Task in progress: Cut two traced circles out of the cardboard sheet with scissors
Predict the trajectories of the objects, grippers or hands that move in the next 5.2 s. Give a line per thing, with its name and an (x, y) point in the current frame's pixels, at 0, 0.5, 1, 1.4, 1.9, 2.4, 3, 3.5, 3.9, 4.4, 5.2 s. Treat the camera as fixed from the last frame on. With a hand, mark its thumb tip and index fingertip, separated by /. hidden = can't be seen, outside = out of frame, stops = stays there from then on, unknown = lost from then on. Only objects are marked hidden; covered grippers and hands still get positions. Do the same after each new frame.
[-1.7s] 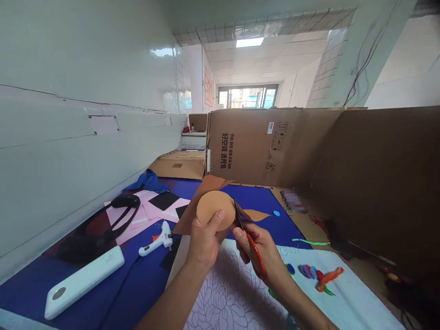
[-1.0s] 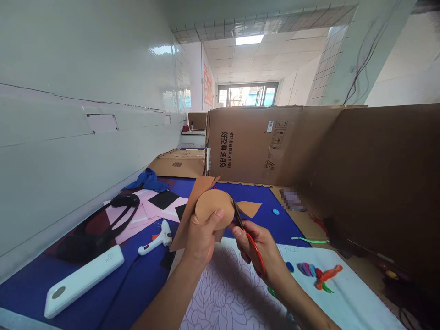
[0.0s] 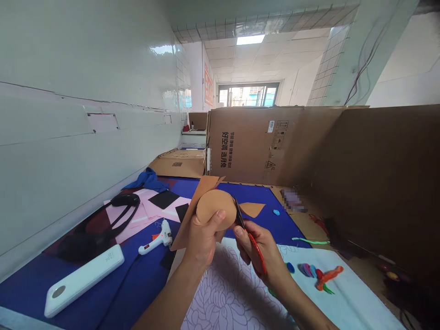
brown sheet: (203, 186) (204, 186) (206, 185) (207, 183) (208, 183) (210, 182) (212, 181) (213, 180) (214, 180) (215, 181) (219, 182)

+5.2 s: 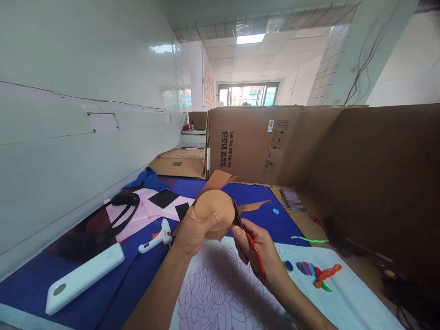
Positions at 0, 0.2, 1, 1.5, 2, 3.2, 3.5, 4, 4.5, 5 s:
brown sheet: (218, 181) (219, 180) (223, 182) (226, 183) (226, 184) (227, 183) (227, 183) (227, 184) stops

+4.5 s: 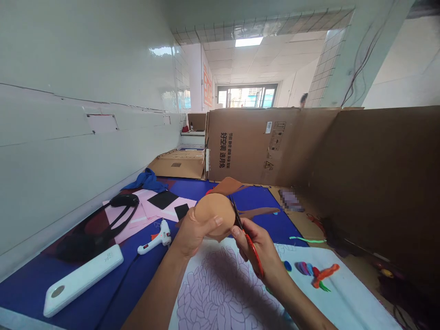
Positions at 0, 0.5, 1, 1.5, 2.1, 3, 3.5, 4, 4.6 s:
red-handled scissors: (247, 237) (248, 238) (247, 239) (249, 238) (250, 236) (265, 227) (260, 227) (266, 226) (269, 225)
tan cardboard circle: (214, 215) (214, 215) (215, 216) (216, 217) (217, 217) (231, 218) (229, 215) (236, 228) (232, 216)
brown sheet: (228, 187) (229, 187) (229, 186) (232, 187) (248, 188) hidden hidden hidden hidden
left hand: (225, 216)/(221, 204) (224, 218)/(223, 206) (224, 218)/(222, 205) (225, 220)/(223, 207) (226, 219)/(225, 206) (226, 210)/(222, 218) (233, 213)/(232, 210) (242, 225)/(242, 221) (244, 222)/(242, 214)
right hand: (230, 225)/(227, 234) (231, 226)/(228, 235) (231, 227)/(224, 231) (233, 226)/(233, 239) (233, 223)/(236, 236) (245, 216)/(251, 212) (243, 218)/(248, 214) (249, 214)/(254, 210) (247, 218)/(253, 212)

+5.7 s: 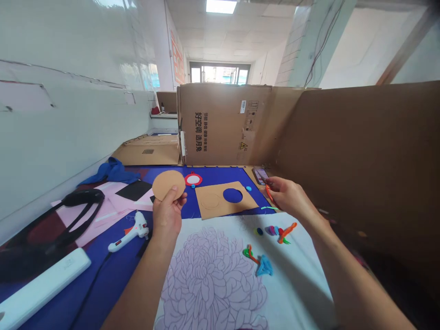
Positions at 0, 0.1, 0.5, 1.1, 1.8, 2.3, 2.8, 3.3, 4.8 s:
red-handled scissors: (269, 192) (277, 197) (311, 225) (308, 245) stops
tan cardboard circle: (169, 186) (167, 185) (168, 187) (200, 194) (218, 208) (217, 211) (218, 215) (220, 222) (217, 227)
left hand: (179, 185)/(175, 183) (176, 186)/(174, 184) (177, 188)/(176, 185) (206, 198)/(204, 198) (215, 207)/(212, 211) (215, 205)/(209, 210) (218, 209)/(211, 214) (224, 213)/(214, 217) (219, 212)/(213, 220)
right hand: (264, 189)/(263, 184) (275, 195)/(272, 191) (307, 226)/(306, 228) (263, 207)/(262, 207) (225, 210)/(231, 211) (224, 212)/(230, 212) (227, 207)/(228, 204) (224, 210)/(229, 213) (221, 217)/(229, 222)

